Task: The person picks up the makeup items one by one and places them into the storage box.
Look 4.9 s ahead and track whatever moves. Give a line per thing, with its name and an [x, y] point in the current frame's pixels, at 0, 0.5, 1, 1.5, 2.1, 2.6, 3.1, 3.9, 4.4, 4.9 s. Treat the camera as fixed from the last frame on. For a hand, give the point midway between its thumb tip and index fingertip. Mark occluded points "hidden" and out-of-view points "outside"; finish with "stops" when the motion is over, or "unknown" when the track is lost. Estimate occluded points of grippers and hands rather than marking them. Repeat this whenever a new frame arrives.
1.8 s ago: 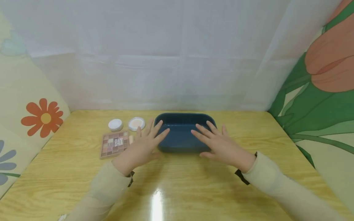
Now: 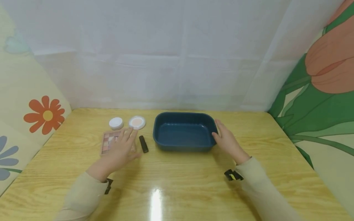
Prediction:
left hand: [139, 143] [131, 144] [127, 144] [124, 143] [117, 143] [115, 144] unknown

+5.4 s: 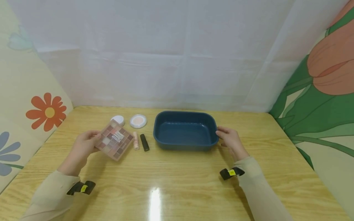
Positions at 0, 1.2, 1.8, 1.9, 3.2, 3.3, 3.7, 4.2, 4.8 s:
pink square eyeshadow palette: [114, 140] [126, 141] [132, 139] [133, 138] [150, 135] [151, 134] [158, 131] [164, 132] [171, 128]
left hand: [100, 135] [110, 140] [117, 138] [118, 138] [140, 133] [141, 132] [149, 128] [155, 128] [162, 124]

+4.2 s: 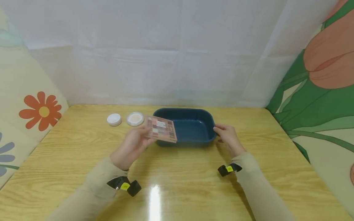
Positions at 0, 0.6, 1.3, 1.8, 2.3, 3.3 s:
pink square eyeshadow palette: [161, 129] [168, 126] [174, 124] [179, 123] [182, 124] [191, 127]
left hand: [152, 126] [159, 122] [166, 119] [171, 117] [176, 117] [188, 118]

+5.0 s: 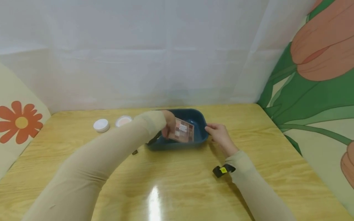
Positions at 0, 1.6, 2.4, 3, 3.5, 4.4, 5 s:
left hand: [172, 134] [176, 137] [158, 121] [149, 115] [138, 118] [128, 121] [124, 122]

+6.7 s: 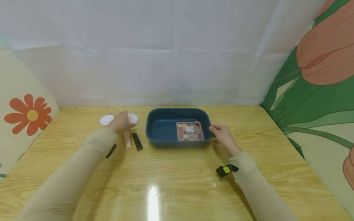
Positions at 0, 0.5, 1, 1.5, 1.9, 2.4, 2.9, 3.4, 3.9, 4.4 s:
round white compact with pink powder: [131, 119] [131, 119] [132, 119] [132, 120] [131, 120] [131, 121] [132, 120] [134, 121] [137, 117] [146, 118]
left hand: [130, 119] [133, 120] [134, 119] [133, 123] [133, 126] [132, 127] [134, 127] [135, 127] [138, 125] [146, 125]

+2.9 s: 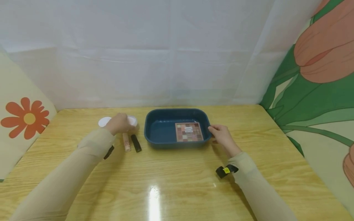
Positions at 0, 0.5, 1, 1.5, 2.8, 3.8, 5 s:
round white compact with pink powder: [130, 122] [132, 122] [136, 118] [144, 119] [164, 124] [170, 133] [171, 136]
left hand: [132, 129] [133, 128] [136, 126] [144, 127] [166, 127] [170, 135] [170, 135]

